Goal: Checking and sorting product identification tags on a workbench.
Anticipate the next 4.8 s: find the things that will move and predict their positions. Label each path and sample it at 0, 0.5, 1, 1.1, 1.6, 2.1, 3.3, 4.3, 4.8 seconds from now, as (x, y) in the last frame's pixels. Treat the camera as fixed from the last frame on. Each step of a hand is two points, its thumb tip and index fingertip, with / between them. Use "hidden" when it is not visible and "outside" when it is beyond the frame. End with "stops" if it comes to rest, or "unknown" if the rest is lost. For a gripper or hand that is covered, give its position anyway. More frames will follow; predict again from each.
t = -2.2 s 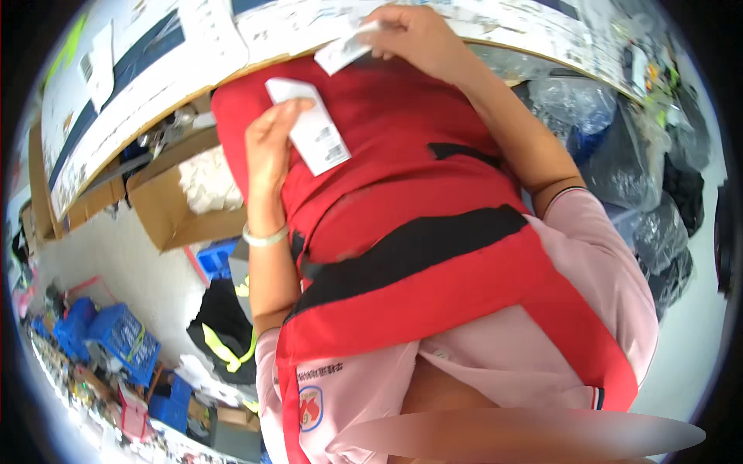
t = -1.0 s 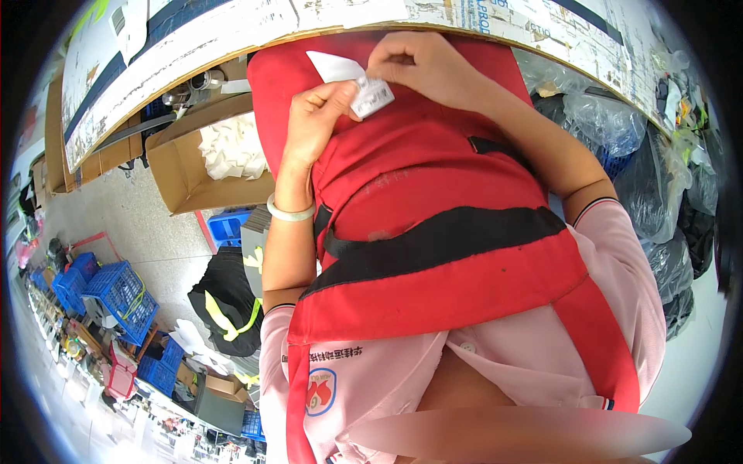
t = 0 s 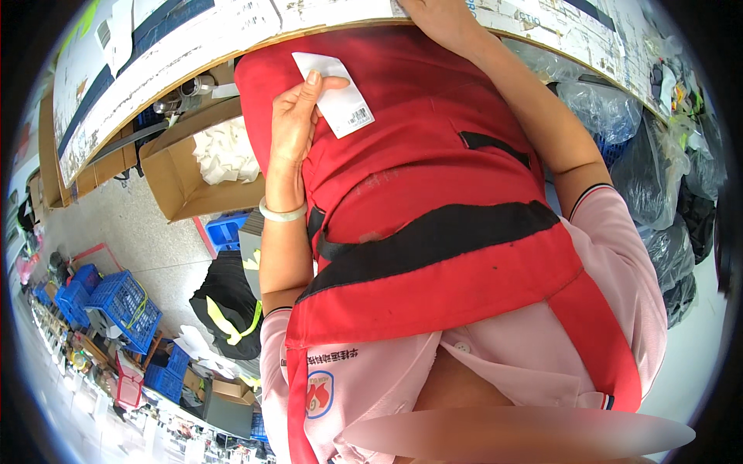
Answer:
white barcode label backing strip: (337, 95) (337, 95) (336, 96) (337, 95) (336, 94) (335, 94) (339, 90) (328, 76) (330, 73)
left hand: (314, 74)/(343, 85) (315, 73)/(345, 83) (313, 73)/(343, 83) (314, 72)/(344, 82) (316, 72)/(343, 81) (317, 74)/(341, 82) (320, 71)/(344, 76) (341, 85)/(346, 70) (330, 81)/(347, 86)
right hand: outside (377, 11)/outside (389, 27)/outside (391, 24)/outside (380, 7)/outside outside/(375, 2) outside/(384, 6) (363, 81)/(368, 86) (364, 62)/(361, 59)

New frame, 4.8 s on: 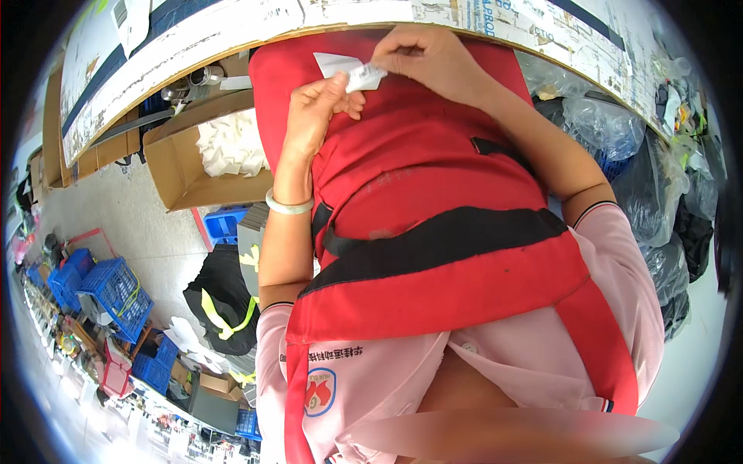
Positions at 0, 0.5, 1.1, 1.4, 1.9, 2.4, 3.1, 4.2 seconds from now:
white barcode label backing strip: (347, 71) (348, 85) (348, 85) (348, 85) (348, 85) (348, 85) (348, 83) (267, 118)
left hand: (346, 79)/(362, 86) (333, 69)/(361, 83) (333, 69)/(361, 82) (332, 69)/(360, 80) (333, 69)/(359, 80) (332, 69)/(358, 80) (336, 73)/(356, 78) (257, 105)/(258, 88)
right hand: (382, 63)/(379, 60) outside/(397, 6) outside/(396, 7) outside/(395, 7) outside/(393, 7) outside/(393, 7) (396, 13)/(394, 20) outside

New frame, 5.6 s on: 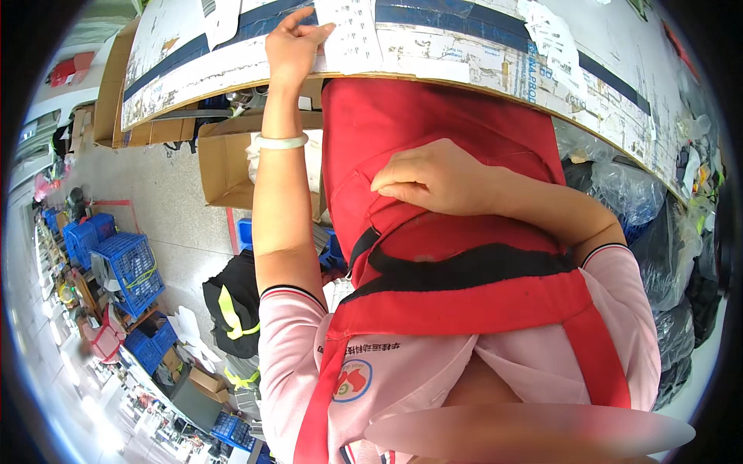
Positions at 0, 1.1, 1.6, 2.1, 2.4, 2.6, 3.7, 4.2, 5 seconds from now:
white barcode label backing strip: (346, 32) (397, 143) (401, 152) (414, 146) (410, 146) (409, 145) (407, 141) stops
left hand: (332, 27)/(315, 14) (408, 115)/(413, 113) (415, 130)/(418, 124) (418, 126)/(422, 124) (412, 124)/(416, 123) (411, 124)/(415, 122) (406, 119)/(412, 119) stops
right hand: (388, 193)/(381, 188) (435, 109)/(427, 111) (436, 125)/(427, 131) (470, 84)/(470, 53) (468, 89)/(461, 36) (471, 85)/(463, 38) (455, 59)/(457, 67) (451, 60)/(454, 67) (460, 60)/(458, 67)

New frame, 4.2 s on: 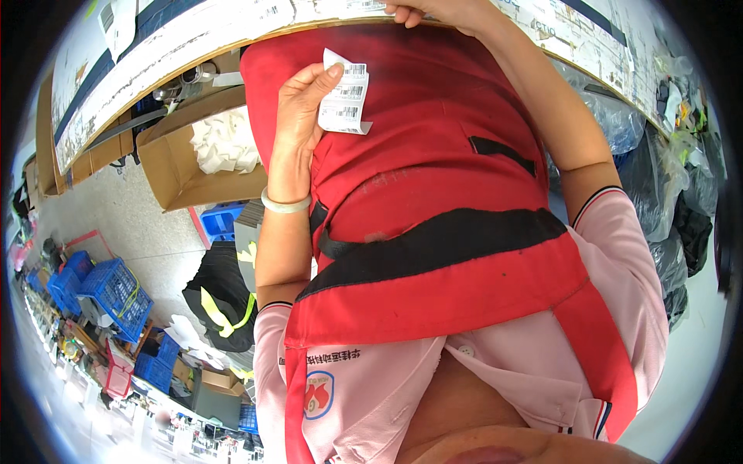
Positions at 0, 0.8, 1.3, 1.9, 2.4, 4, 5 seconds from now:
small white product tag: (363, 7) (369, 5) (521, 4) hidden hidden hidden hidden
small barcode sticker: hidden hidden hidden (361, 66) (360, 18) outside hidden
left hand: (336, 69)/(343, 69) (336, 68)/(342, 68) (325, 70)/(334, 68) (341, 67)/(345, 66) (319, 60)/(333, 66) (320, 56)/(335, 64) (296, 54)/(313, 43)
right hand: outside/(388, 2) outside/(392, 0) outside/(539, 9) (374, 65)/(370, 62) (386, 13)/(387, 16) outside (362, 99)/(366, 101)

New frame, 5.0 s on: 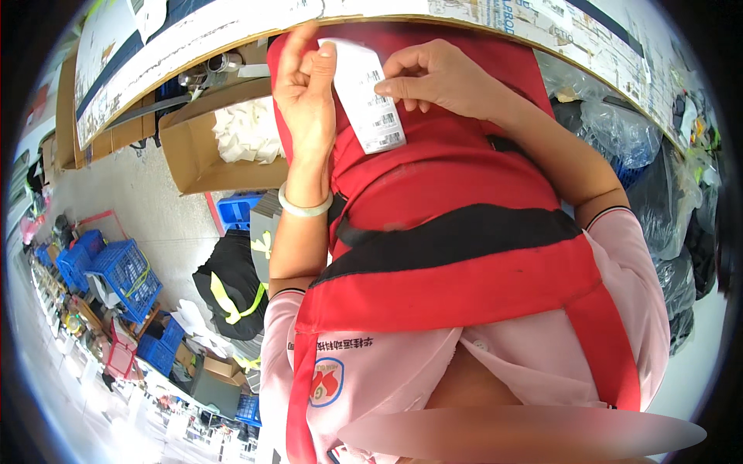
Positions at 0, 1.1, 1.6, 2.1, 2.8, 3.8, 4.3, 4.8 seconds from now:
white barcode label backing strip: (366, 95) (376, 94) (376, 95) (375, 93) (374, 81) (373, 92) stops
left hand: (321, 47)/(336, 38) (348, 54)/(368, 57) (352, 55)/(368, 56) (347, 53)/(367, 55) (360, 66)/(362, 50) (341, 52)/(373, 67) stops
right hand: (382, 92)/(385, 95) outside outside/(403, 1) outside (536, 3)/outside outside/(414, 4) outside/(406, 3) outside/(404, 5)

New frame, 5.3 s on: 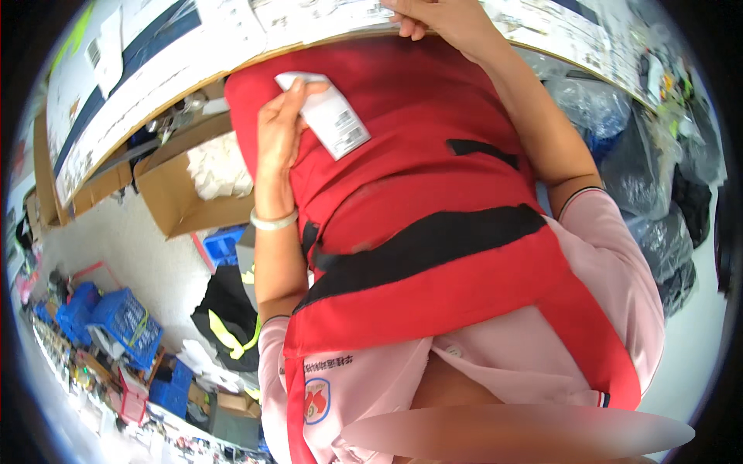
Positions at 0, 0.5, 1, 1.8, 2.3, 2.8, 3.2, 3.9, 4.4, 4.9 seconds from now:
white barcode label backing strip: (329, 115) (329, 104) (321, 92) (326, 102) (325, 102) (325, 103) (326, 103) (315, 91) (293, 80) (311, 97)
left hand: (297, 83)/(321, 87) (324, 103)/(324, 85) (326, 98)/(329, 83) (293, 81)/(327, 90) (299, 82)/(328, 88) (300, 83)/(326, 89) (303, 82)/(327, 87) (323, 94)/(326, 82) (316, 97)/(320, 91) (285, 81)/(323, 89)
right hand: outside/(390, 9) outside (347, 95)/(347, 97) (352, 8)/(356, 15) (348, 8)/(351, 16) (346, 10)/(348, 17) (350, 9)/(354, 18) outside (331, 79)/(332, 83) (353, 6)/(354, 12)

